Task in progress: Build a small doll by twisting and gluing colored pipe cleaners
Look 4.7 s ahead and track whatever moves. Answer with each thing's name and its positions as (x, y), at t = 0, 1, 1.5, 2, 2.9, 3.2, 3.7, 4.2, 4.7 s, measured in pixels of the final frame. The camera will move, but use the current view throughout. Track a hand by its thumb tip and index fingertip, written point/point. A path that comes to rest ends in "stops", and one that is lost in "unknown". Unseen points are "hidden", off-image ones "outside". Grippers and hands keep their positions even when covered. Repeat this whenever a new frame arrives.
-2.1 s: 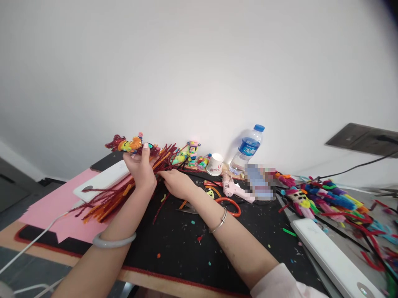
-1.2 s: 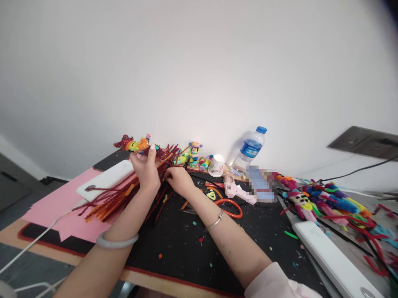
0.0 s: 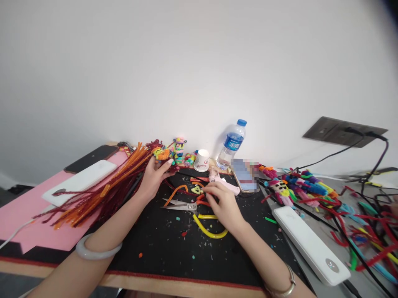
multicolored pipe cleaner doll with maroon end: (162, 154) (169, 162) (166, 161) (171, 164) (180, 176) (177, 171) (175, 166) (176, 167) (173, 163)
short orange pipe cleaner piece: (175, 190) (175, 190) (175, 190) (175, 190) (175, 190) (175, 190) (175, 190) (179, 210) (191, 187)
left hand: (172, 162)/(168, 156) (178, 167)/(175, 163) (175, 165)/(172, 163) (179, 169)/(180, 165) (177, 176)/(177, 178) (173, 169)/(180, 171) (174, 167)/(176, 165) (176, 168)/(176, 168) (171, 164)/(173, 163)
right hand: (209, 193)/(201, 190) (196, 164)/(188, 163) (185, 163)/(184, 162) (198, 165)/(194, 166) (212, 187)/(208, 184) (208, 189)/(203, 187) (204, 194)/(196, 190) (192, 209)/(194, 210) (203, 195)/(203, 194)

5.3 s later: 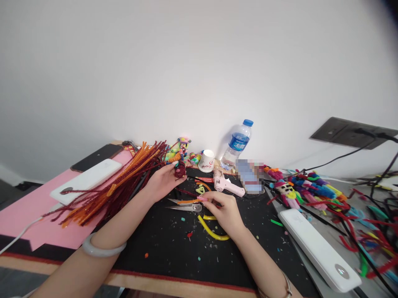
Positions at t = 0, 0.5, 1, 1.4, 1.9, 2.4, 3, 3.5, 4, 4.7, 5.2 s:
multicolored pipe cleaner doll with maroon end: (178, 162) (185, 166) (178, 161) (177, 161) (178, 160) (192, 179) (185, 176) stops
scissors with red and yellow handles: (197, 208) (197, 208) (197, 208) (202, 208) (245, 220) stops
short orange pipe cleaner piece: (188, 202) (191, 202) (251, 224) stops
tiny dark pipe cleaner piece: hidden hidden hidden hidden hidden hidden hidden (201, 190) (202, 191) (206, 202) (209, 195)
left hand: (176, 165)/(177, 163) (189, 173)/(191, 165) (179, 164)/(179, 163) (178, 164)/(177, 165) (180, 165)/(180, 163) (195, 187)/(191, 169) (190, 182)/(184, 165) (199, 186)/(197, 189) (201, 185)/(196, 195) (208, 202)/(203, 208) (205, 193)/(204, 194)
right hand: (203, 201)/(200, 200) (204, 200)/(200, 203) (217, 194)/(217, 200) (222, 207)/(221, 212) (259, 213)/(259, 216) (229, 197)/(221, 192) (205, 195)/(199, 196) (206, 194)/(201, 195) (205, 194)/(203, 198) (208, 193)/(209, 204) (213, 192)/(213, 201)

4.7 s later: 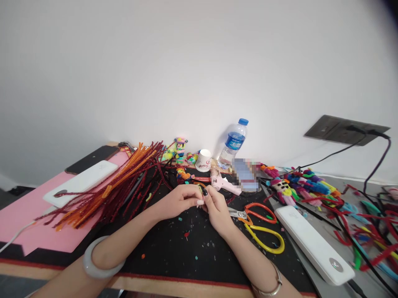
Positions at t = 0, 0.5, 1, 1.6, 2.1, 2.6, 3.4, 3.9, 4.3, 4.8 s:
tiny dark pipe cleaner piece: (203, 201) (205, 194) (205, 196) (204, 194) (204, 194) (203, 193) (201, 192) (204, 193) stops
left hand: (204, 201)/(199, 207) (201, 192)/(200, 193) (197, 195)/(202, 197) (199, 193)/(204, 198) (200, 192)/(199, 201) (197, 183)/(201, 192) (202, 189)/(199, 197) (203, 191)/(200, 200) (201, 195)/(201, 199) (201, 196)/(201, 202)

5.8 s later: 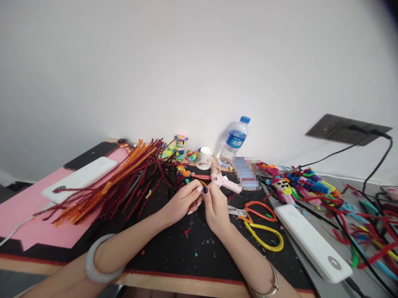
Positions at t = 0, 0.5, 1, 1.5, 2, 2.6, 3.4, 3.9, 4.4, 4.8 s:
tiny dark pipe cleaner piece: (203, 190) (205, 188) (202, 185) (201, 187) (200, 188) (196, 183) (197, 181) (198, 183) (200, 187) hidden
left hand: (202, 187)/(201, 197) (203, 187)/(203, 194) (198, 183)/(199, 189) (197, 185)/(198, 194) (197, 189)/(197, 195) (195, 183)/(197, 186) (198, 181)/(199, 182) (198, 182)/(197, 186) (199, 186)/(196, 196) (196, 182)/(196, 190)
right hand: (206, 191)/(206, 200) (207, 187)/(206, 197) (206, 188)/(199, 184) (205, 189)/(199, 190) (203, 191)/(200, 194) (199, 197)/(192, 183) (203, 192)/(194, 176) (206, 189)/(197, 179) (205, 188)/(198, 189) (228, 185)/(226, 169)

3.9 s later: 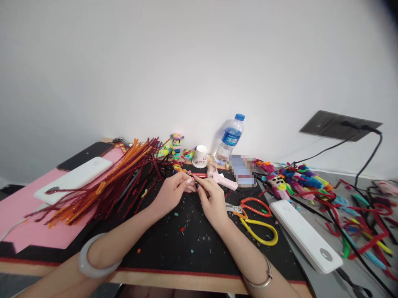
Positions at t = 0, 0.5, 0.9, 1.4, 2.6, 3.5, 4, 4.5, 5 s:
red lighter: (200, 175) (200, 175) (200, 175) (200, 175) (190, 170) (204, 175) (202, 181) (206, 189) (203, 190)
left hand: (193, 179)/(193, 183) (194, 184)/(191, 193) (191, 180)/(191, 188) (178, 167)/(180, 173) (175, 166)/(177, 174) (182, 169)/(184, 173) (187, 174)/(189, 179) (194, 182)/(193, 190) (196, 183)/(196, 192)
right hand: (201, 186)/(192, 177) (200, 186)/(193, 186) (224, 182)/(221, 166) (202, 177)/(197, 173) (195, 169)/(193, 172) (205, 169)/(202, 163) (199, 182)/(195, 187) (207, 178)/(204, 196) (205, 182)/(204, 196)

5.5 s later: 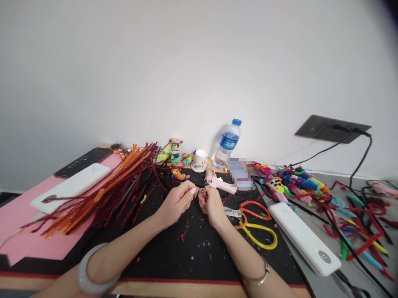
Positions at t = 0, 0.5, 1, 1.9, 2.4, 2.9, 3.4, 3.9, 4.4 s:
red lighter: (203, 195) (204, 196) (203, 195) (202, 195) (200, 195) (203, 195) (208, 192) (209, 187) (210, 187)
right hand: (205, 185)/(205, 199) (206, 184)/(205, 199) (205, 184)/(204, 201) (202, 188)/(202, 202) (200, 189)/(202, 205) (203, 186)/(203, 202) (211, 180)/(205, 199) (197, 188)/(196, 184) (198, 187)/(197, 186)

